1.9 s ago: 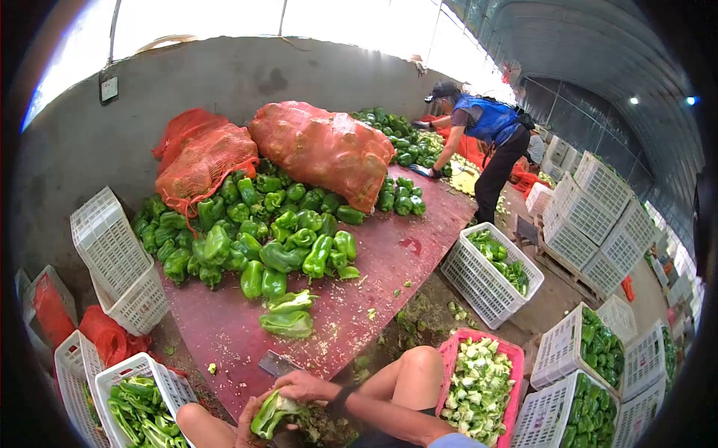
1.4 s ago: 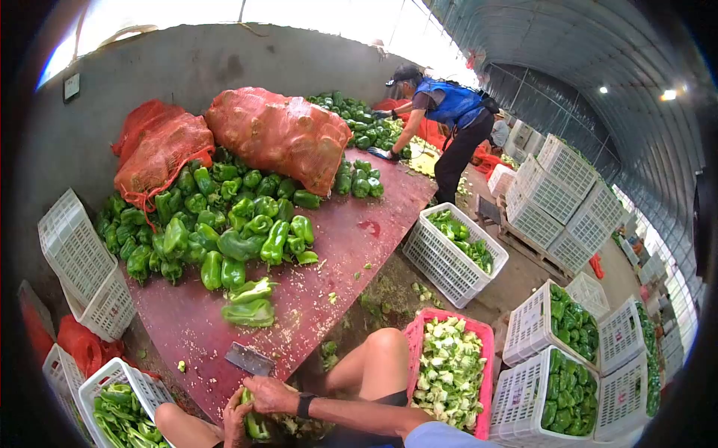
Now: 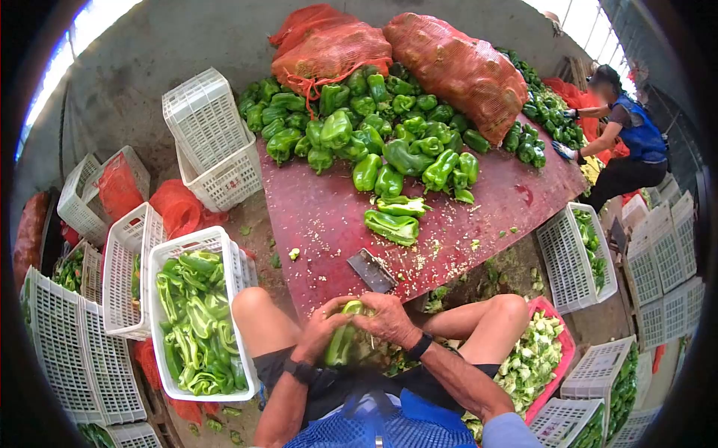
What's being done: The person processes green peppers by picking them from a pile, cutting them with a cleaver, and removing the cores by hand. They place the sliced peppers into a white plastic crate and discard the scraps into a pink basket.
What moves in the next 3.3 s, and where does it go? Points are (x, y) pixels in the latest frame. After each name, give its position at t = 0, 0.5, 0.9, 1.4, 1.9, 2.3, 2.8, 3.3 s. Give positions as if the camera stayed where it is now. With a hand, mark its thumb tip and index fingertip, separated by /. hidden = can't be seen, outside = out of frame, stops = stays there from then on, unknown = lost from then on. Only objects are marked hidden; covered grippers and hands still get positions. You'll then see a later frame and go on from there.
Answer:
green pepper half: (342, 334) (344, 337) (337, 328) (329, 316) (330, 304) (305, 305) (169, 311) hidden
green pepper half: (392, 227) (392, 227) (392, 227) (392, 227) (392, 227) (392, 227) (386, 227) (366, 239)
left hand: (350, 317)/(354, 300) (351, 312)/(354, 306) (335, 301)/(340, 297) (308, 293)/(326, 283) (286, 290)/(325, 279) (305, 292)/(305, 287) (168, 295)/(162, 291) (246, 292)/(247, 276)
right hand: (357, 315)/(360, 307) (356, 320)/(360, 310) (355, 322)/(362, 316) (341, 333)/(338, 322) (345, 322)/(349, 302) (382, 252)/(385, 246) (402, 234)/(410, 229) (387, 252)/(385, 250)

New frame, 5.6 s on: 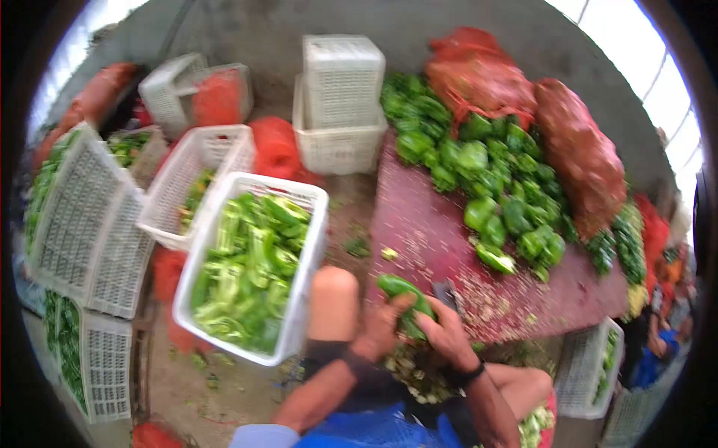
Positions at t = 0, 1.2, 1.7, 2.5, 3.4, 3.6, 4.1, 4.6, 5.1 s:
green pepper half: (406, 302) (416, 311) (370, 285) (298, 217) hidden hidden hidden hidden hidden
green pepper half: (495, 258) (495, 258) (495, 258) (495, 258) (495, 258) (492, 256) (495, 273) (460, 302) (443, 303)
left hand: (408, 295)/(410, 288) (421, 312)/(408, 295) (350, 261)/(353, 254) (304, 232)/(306, 207) (306, 213)/(310, 206) (325, 239)/(330, 229) (438, 324)/(436, 316) (472, 291)/(465, 292) (454, 307)/(459, 297)
right hand: (419, 318)/(416, 301) (425, 322)/(430, 328) (422, 353)/(423, 347) (428, 344)/(429, 343) (516, 258)/(518, 262) (499, 257)/(511, 263) (497, 286)/(507, 290) (469, 318)/(464, 314) (461, 323)/(455, 311)

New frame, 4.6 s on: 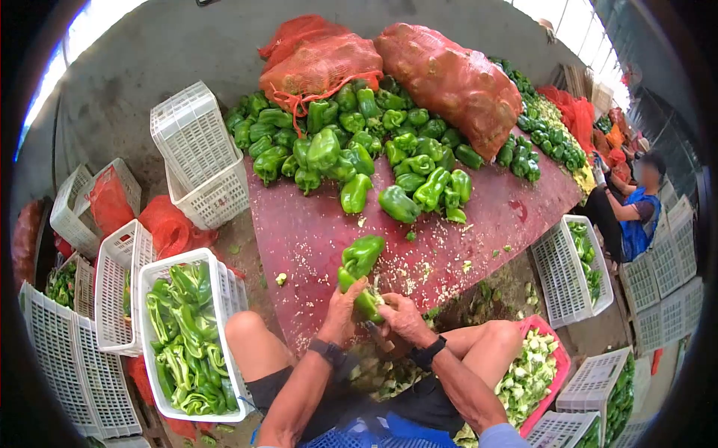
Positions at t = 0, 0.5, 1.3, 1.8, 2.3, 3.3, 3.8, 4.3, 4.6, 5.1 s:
green pepper half: (359, 296) (341, 306) (339, 313) (300, 316) (311, 332) (193, 350) (167, 369) (189, 370) (212, 366) hidden
long green pepper: (362, 254) (362, 254) (362, 254) (362, 254) (362, 254) (269, 280) (275, 288) stops
left hand: (364, 281)/(365, 281) (352, 305)/(356, 292) (353, 314)/(345, 299) (285, 307)/(300, 292) (310, 319)/(314, 313) (168, 343)/(183, 320) (143, 362)/(151, 349) (196, 377)/(177, 371) (223, 371)/(198, 359) (225, 373)/(213, 358)
right hand: (379, 306)/(376, 302) (373, 314)/(363, 305) (343, 322)/(349, 325) (367, 360)/(370, 351) (335, 355)/(336, 354) (300, 294)/(300, 264) (310, 300)/(308, 265) (311, 300)/(308, 265) (311, 299)/(309, 264) (295, 287)/(298, 271)

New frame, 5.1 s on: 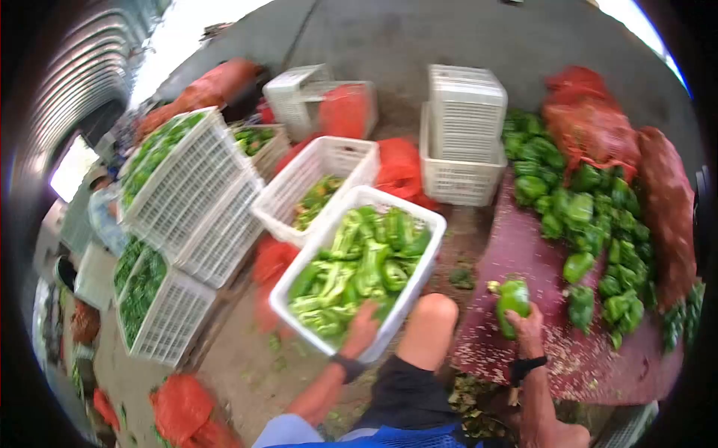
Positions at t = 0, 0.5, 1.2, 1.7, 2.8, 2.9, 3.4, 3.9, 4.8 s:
long green pepper: (513, 306) (506, 333) (503, 344) (497, 344) (499, 346) (503, 343) (503, 344) (501, 350) (505, 338)
cleaver with wooden handle: (531, 349) (531, 349) (524, 350) (517, 351) (514, 340) (512, 330) (514, 337) (503, 347) (501, 335)
left hand: (375, 323)/(377, 304) (498, 340)/(497, 311) (497, 345)/(497, 320) (491, 339)/(493, 322) (495, 345)/(497, 324) (496, 341)/(499, 321) (495, 343)/(496, 324) (491, 346)/(493, 331) (502, 329)/(492, 322)
right hand: (508, 309)/(515, 297) (510, 344)/(514, 329) (514, 380)/(519, 381) (519, 383)/(523, 380) (510, 368)/(513, 375) (511, 355)/(514, 363) (514, 361)/(518, 369) (490, 369)/(492, 377) (495, 365)/(499, 372)

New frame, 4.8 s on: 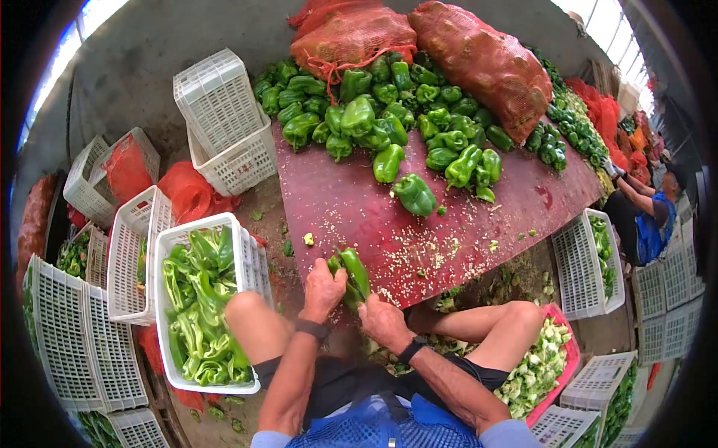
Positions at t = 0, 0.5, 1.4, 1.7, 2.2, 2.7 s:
long green pepper: (350, 277) (344, 281) (344, 285) (361, 284) (448, 231) (448, 231)
green pepper half with stem: hidden hidden (362, 269) (397, 245) (466, 202) (466, 202)
cleaver with wooden handle: (350, 274) (347, 268) (356, 279) (403, 258) (469, 228) (472, 221)
left hand: (342, 271)/(328, 271) (323, 275)/(316, 271) (326, 274)/(319, 265) (342, 269)/(338, 261) (426, 209)/(413, 194) (423, 184)/(413, 168)
right hand: (361, 306)/(372, 308) (360, 292)/(371, 294) (365, 319)/(377, 320) (405, 290)/(415, 295) (469, 249)/(472, 258) (474, 245)/(475, 253)

